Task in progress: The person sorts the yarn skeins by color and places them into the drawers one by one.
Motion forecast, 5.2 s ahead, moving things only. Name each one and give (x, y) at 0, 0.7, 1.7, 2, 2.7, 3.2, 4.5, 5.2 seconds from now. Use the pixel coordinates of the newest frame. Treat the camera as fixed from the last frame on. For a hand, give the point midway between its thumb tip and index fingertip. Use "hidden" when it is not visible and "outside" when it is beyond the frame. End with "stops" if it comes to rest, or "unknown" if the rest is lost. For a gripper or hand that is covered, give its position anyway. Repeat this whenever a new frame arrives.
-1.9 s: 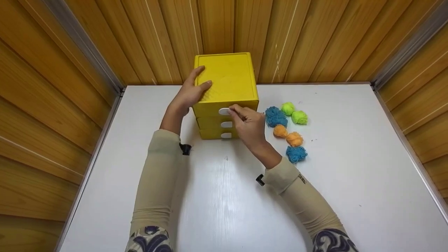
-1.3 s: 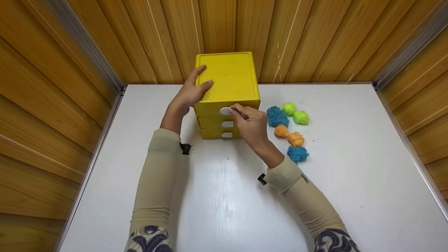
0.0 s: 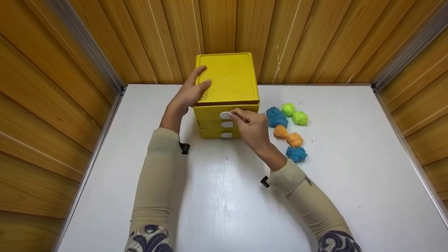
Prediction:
yellow plastic drawer with white handle: (226, 112) (226, 119) (227, 125) (228, 127) (228, 131) (229, 136) stops
right hand: (233, 115) (233, 124) (235, 132) (236, 135) (238, 143) (239, 150) (280, 141) (302, 148)

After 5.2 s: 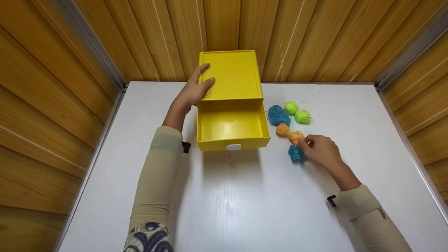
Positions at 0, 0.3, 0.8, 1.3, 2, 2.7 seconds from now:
small blue yarn skein: (298, 153) (296, 154) (292, 154) (292, 153) (294, 150) (286, 140)
right hand: (304, 147) (299, 152) (290, 156) (290, 156) (295, 151) (287, 142)

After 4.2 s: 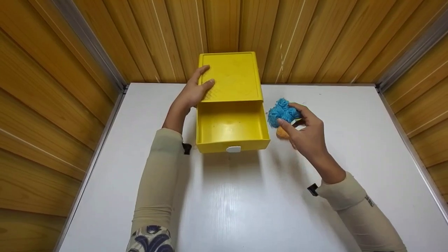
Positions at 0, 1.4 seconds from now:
small blue yarn skein: (284, 112) (231, 123)
right hand: (286, 115) (231, 127)

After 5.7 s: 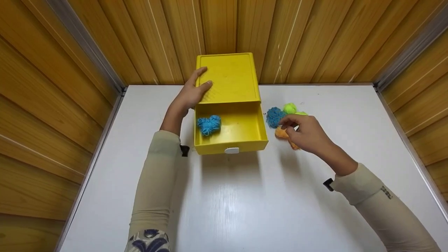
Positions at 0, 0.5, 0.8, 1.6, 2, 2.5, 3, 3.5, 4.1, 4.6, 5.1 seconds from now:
right hand: (287, 128) (293, 122) (285, 120) (277, 121) (280, 121) (283, 124) (283, 123) (280, 121) (281, 121) (280, 120) (281, 113)

